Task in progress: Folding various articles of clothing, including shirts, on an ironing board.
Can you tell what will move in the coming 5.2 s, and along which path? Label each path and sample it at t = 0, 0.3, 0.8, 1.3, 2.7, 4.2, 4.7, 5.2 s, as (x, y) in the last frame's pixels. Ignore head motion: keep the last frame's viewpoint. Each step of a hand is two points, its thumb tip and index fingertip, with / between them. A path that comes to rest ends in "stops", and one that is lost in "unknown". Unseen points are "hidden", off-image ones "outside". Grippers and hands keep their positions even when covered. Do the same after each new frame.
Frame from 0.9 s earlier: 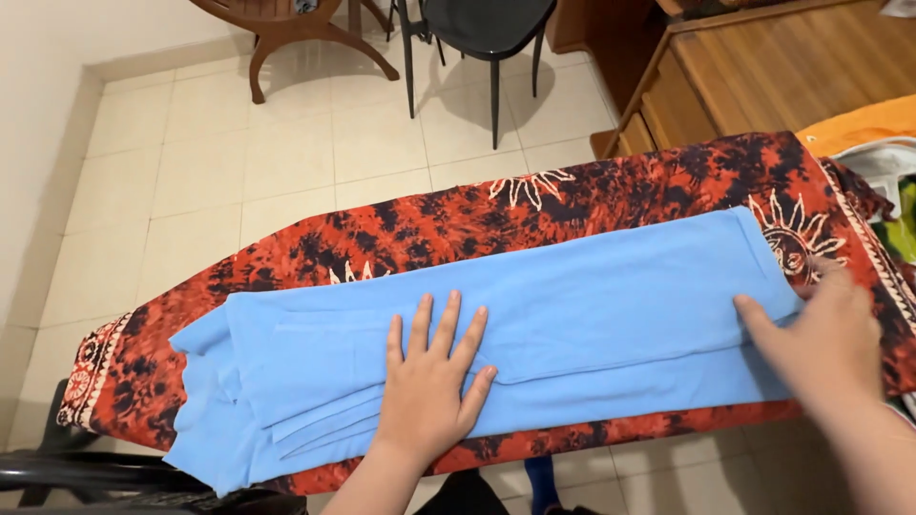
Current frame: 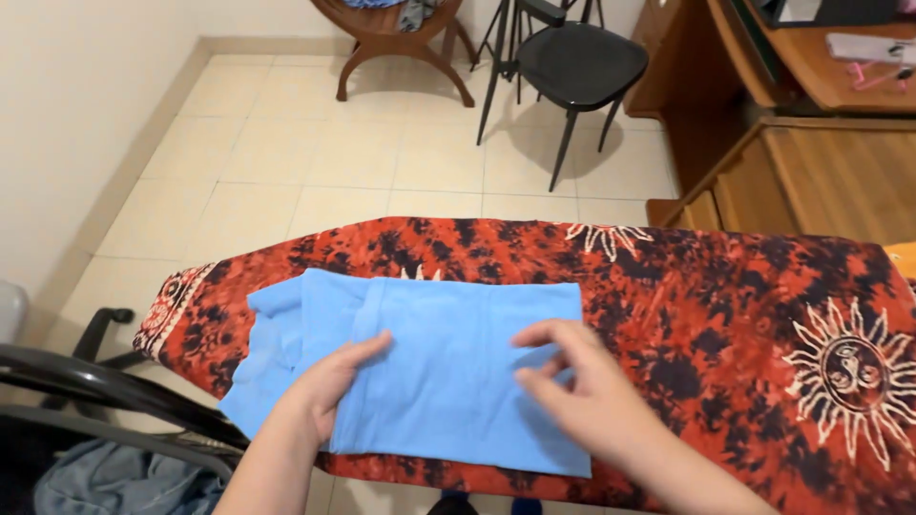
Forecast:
light blue shirt: (429, 372) (423, 365) (413, 366) (423, 371) (418, 365) (252, 347) outside outside
left hand: (376, 322)/(406, 331) (339, 319)/(333, 313) (295, 337)/(301, 325) (307, 352)/(296, 333) (310, 328)/(307, 301) (248, 366)/(330, 387) unknown
right hand: (523, 374)/(524, 344) (564, 343)/(589, 323) (539, 342)/(547, 351) (558, 338)/(543, 340) (500, 356)/(525, 324) (289, 440)/(300, 366) outside/(542, 479) outside

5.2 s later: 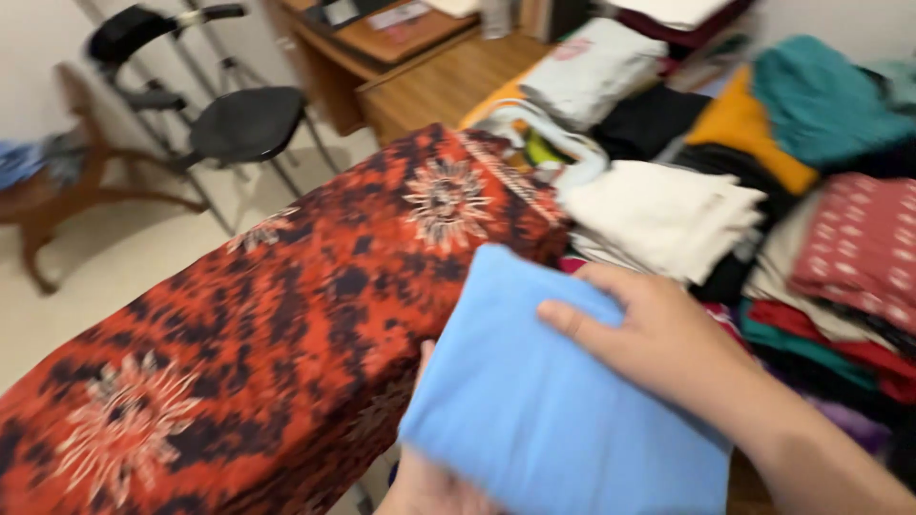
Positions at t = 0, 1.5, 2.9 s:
light blue shirt: (551, 401) (660, 46) outside
right hand: (543, 317)/(562, 310) (785, 59)/(685, 86) outside

